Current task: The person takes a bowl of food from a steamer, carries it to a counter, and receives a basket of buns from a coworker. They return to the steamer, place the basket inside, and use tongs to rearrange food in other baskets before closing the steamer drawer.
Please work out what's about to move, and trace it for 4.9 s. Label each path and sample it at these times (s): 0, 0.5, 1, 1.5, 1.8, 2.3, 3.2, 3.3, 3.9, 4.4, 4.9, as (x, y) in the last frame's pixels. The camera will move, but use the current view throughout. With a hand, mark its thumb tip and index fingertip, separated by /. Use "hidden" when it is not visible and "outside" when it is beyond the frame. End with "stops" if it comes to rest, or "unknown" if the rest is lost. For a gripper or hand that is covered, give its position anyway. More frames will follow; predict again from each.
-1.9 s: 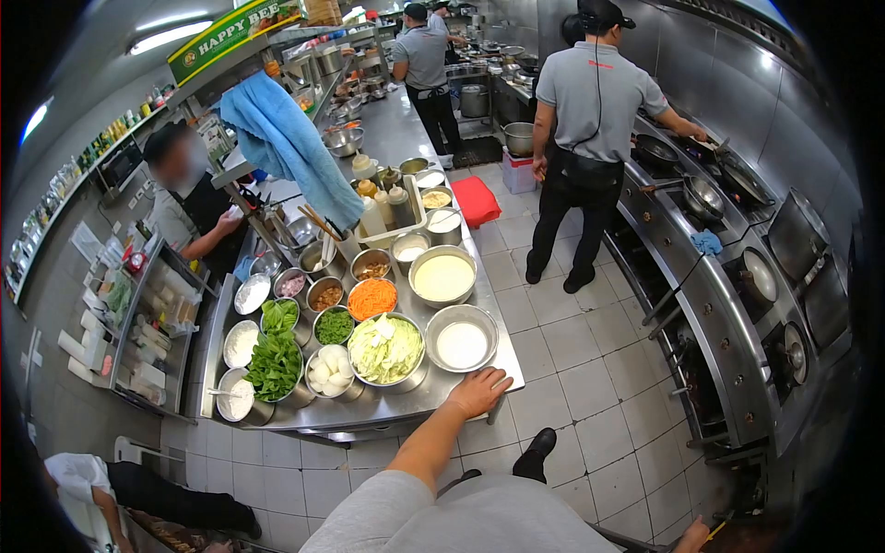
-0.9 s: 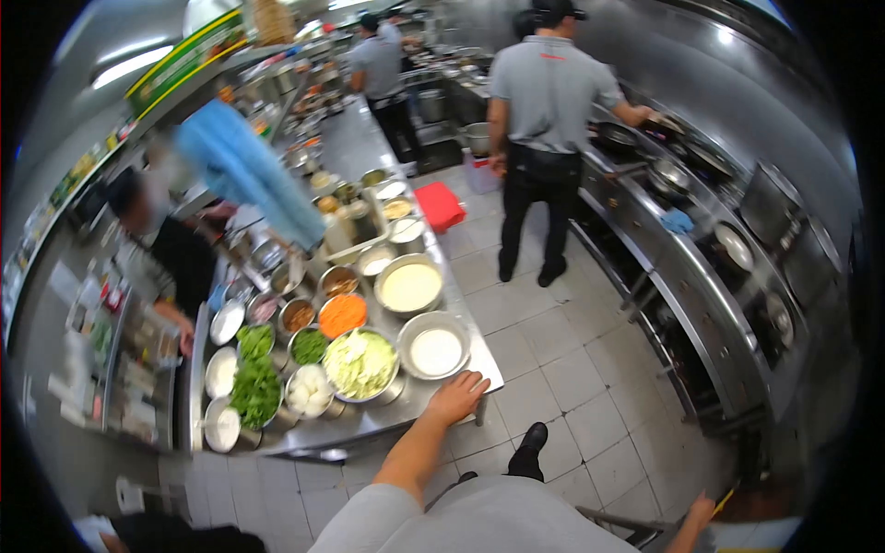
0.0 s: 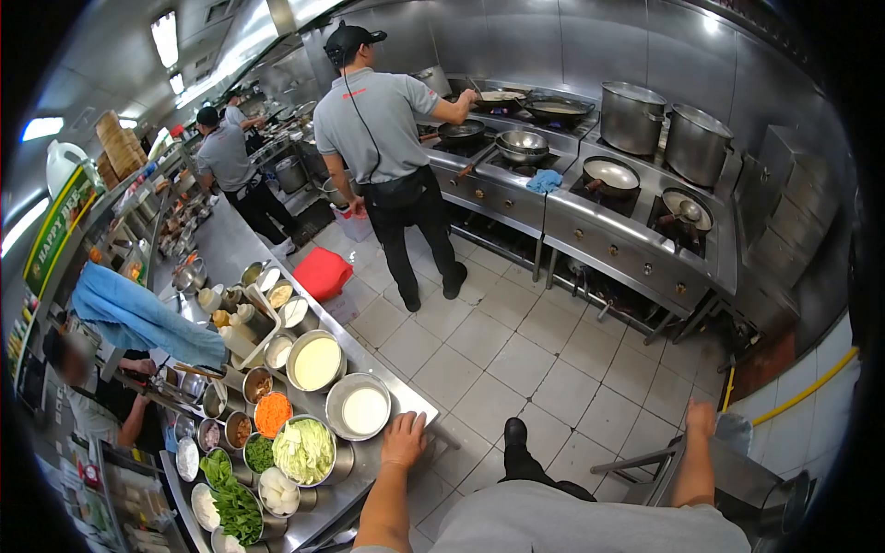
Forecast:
left hand: (423, 433)/(423, 412) (421, 433)/(421, 413) (418, 435)/(418, 414) (419, 437)/(415, 412) (446, 504)/(423, 491) outside outside outside outside outside outside
right hand: (694, 396)/(699, 408) (691, 395)/(699, 405) (690, 397)/(699, 402) (496, 322)/(498, 316) (525, 362)/(525, 350) (461, 442)/(453, 431) outside outside outside outside outside

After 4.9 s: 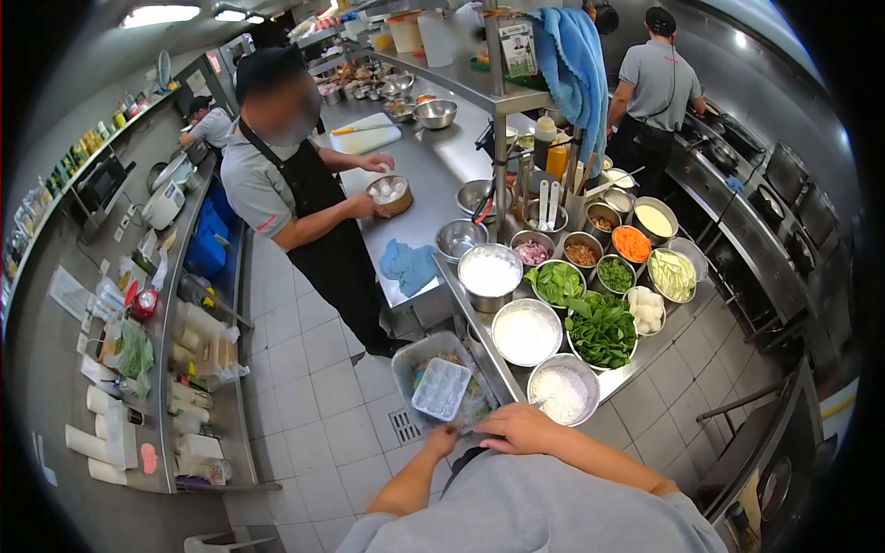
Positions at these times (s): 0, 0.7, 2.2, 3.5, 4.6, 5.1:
bamboo basket of white buns: (390, 195) (390, 195) (388, 301) (725, 318) (808, 291) (819, 283)
left hand: (460, 429)/(455, 426) (389, 364)/(392, 365) (381, 323)/(388, 327) (755, 291)/(750, 298) (821, 264)/(817, 271) (827, 261)/(824, 266)
right hand: (486, 443)/(480, 428) (487, 441)/(480, 426) (529, 454)/(527, 440) (770, 372)/(770, 373) (828, 317)/(829, 319) (825, 305)/(824, 309)

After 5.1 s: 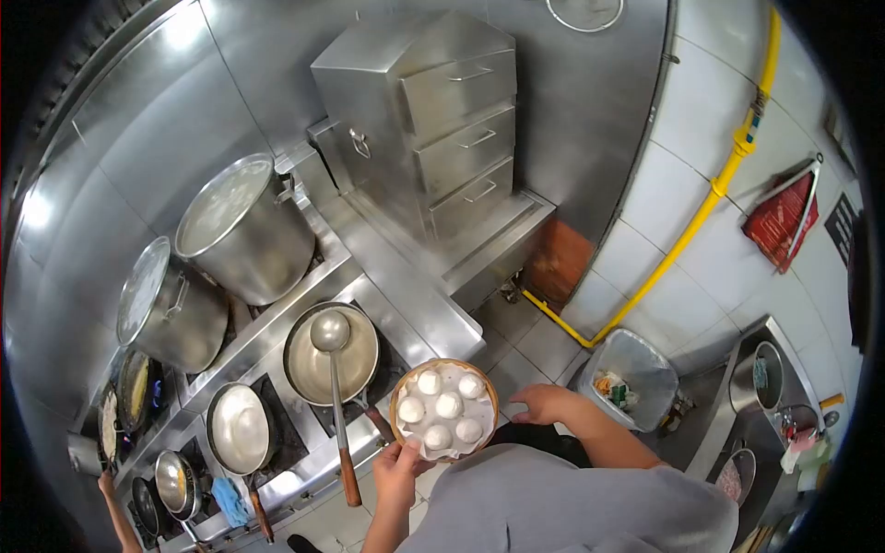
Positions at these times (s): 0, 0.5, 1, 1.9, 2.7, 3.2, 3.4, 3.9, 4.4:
bamboo basket of white buns: (444, 409) (485, 282) (514, 232) (508, 241) (508, 258) (445, 326) (443, 308) (442, 270) (442, 270)
slatted steel steamer drawer: (472, 200) (471, 199) (503, 220) (537, 231) stops
metal tongs with black grips: (794, 200) (794, 200) (794, 200) (794, 200) (794, 200) (794, 200) (794, 200) (797, 175) (507, 221)
left hand: (415, 437)/(421, 439) (441, 381)/(447, 386) (449, 332)/(452, 336) (445, 331)/(452, 337) (463, 349)/(468, 352) (410, 360)/(416, 358) (407, 340)/(414, 337) (416, 327)/(413, 337) (539, 210)/(546, 221)
right hand: (515, 415)/(513, 395) (478, 200)/(477, 193) (534, 227)/(534, 228) (558, 237)/(559, 238) (597, 185)/(593, 177) (805, 225)/(821, 231) (802, 239)/(809, 243) (793, 207)/(792, 205) (548, 265)/(545, 243)

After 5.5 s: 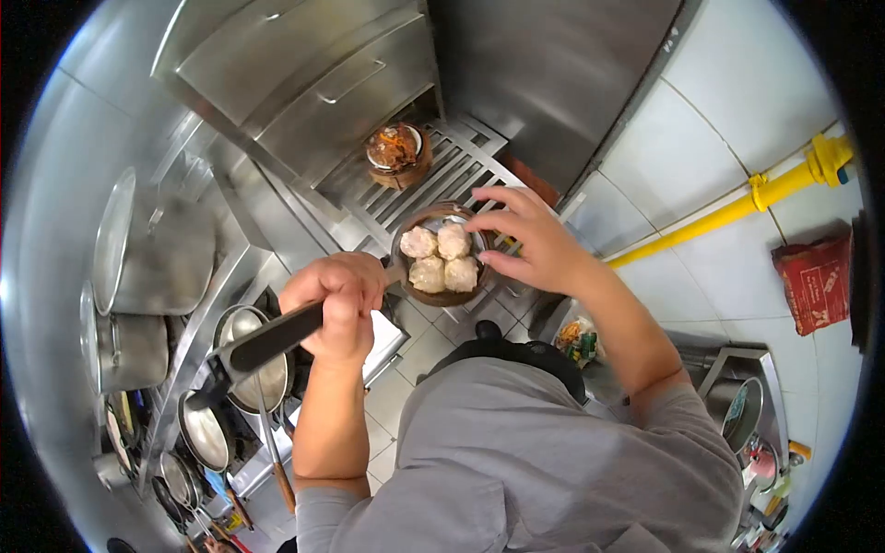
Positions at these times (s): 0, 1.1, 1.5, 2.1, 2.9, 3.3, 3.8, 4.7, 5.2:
metal tongs with black grips: (290, 332) (298, 340) (330, 331) (347, 357) (318, 202) (365, 155) (393, 132) (409, 153) (419, 163)
dark bamboo basket of four dumplings: (441, 257) (428, 273) (436, 254) (435, 250) (458, 247) stops
bamboo basket of orange-brown meat: (397, 152) (397, 152) (397, 152) (397, 152) (397, 152) (402, 150) (438, 163) (466, 142) (469, 138)
left hand: (340, 284)/(352, 298) (353, 312)/(357, 309) (378, 281)/(385, 291) (400, 300)/(391, 298) (341, 170)/(350, 169) (384, 137)/(381, 136) (415, 118)/(411, 123) (443, 152)/(427, 128) (452, 148)/(441, 142)
right hand: (490, 251)/(479, 226) (477, 267)/(466, 220) (480, 271)/(495, 207) (460, 276)/(466, 194) (591, 284)/(598, 260) (591, 295)/(607, 263) (589, 298)/(604, 265) (583, 285)/(597, 249) (579, 282)/(594, 244)

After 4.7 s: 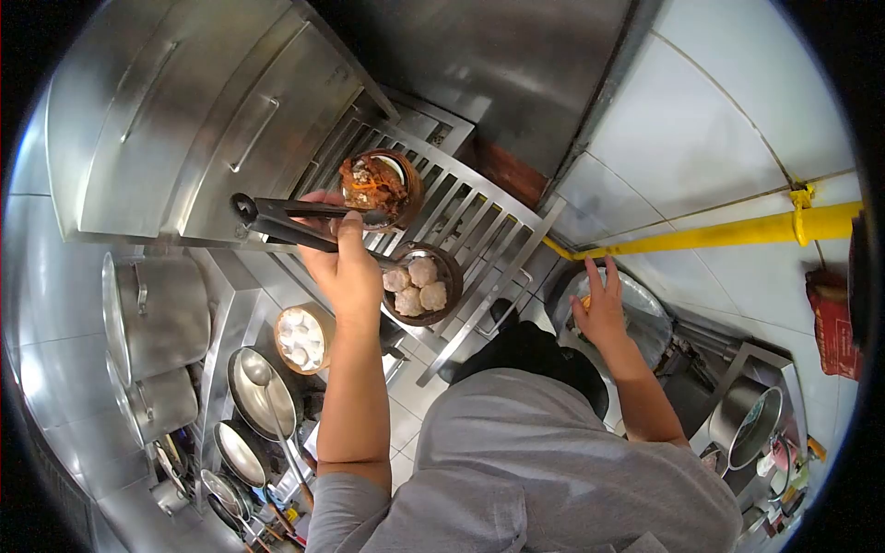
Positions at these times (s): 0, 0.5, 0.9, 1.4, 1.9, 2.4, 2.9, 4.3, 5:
metal tongs with black grips: (311, 228) (322, 240) (314, 219) (269, 219) outside hidden hidden hidden outside
dark bamboo basket of four dumplings: (419, 283) (421, 283) (416, 281) (355, 293) (504, 552) outside outside hidden hidden
bamboo basket of orange-brown meat: (379, 189) (380, 185) (385, 198) (396, 215) (626, 526) outside outside (740, 540) (740, 540)
left hand: (351, 214)/(325, 189) (357, 209)/(345, 201) (345, 186)/(357, 196) (307, 195)/(319, 207) outside unknown
right hand: (577, 296)/(590, 254) (571, 294)/(586, 250) (588, 306)/(607, 267) (589, 462)/(620, 451) outside outside outside outside outside

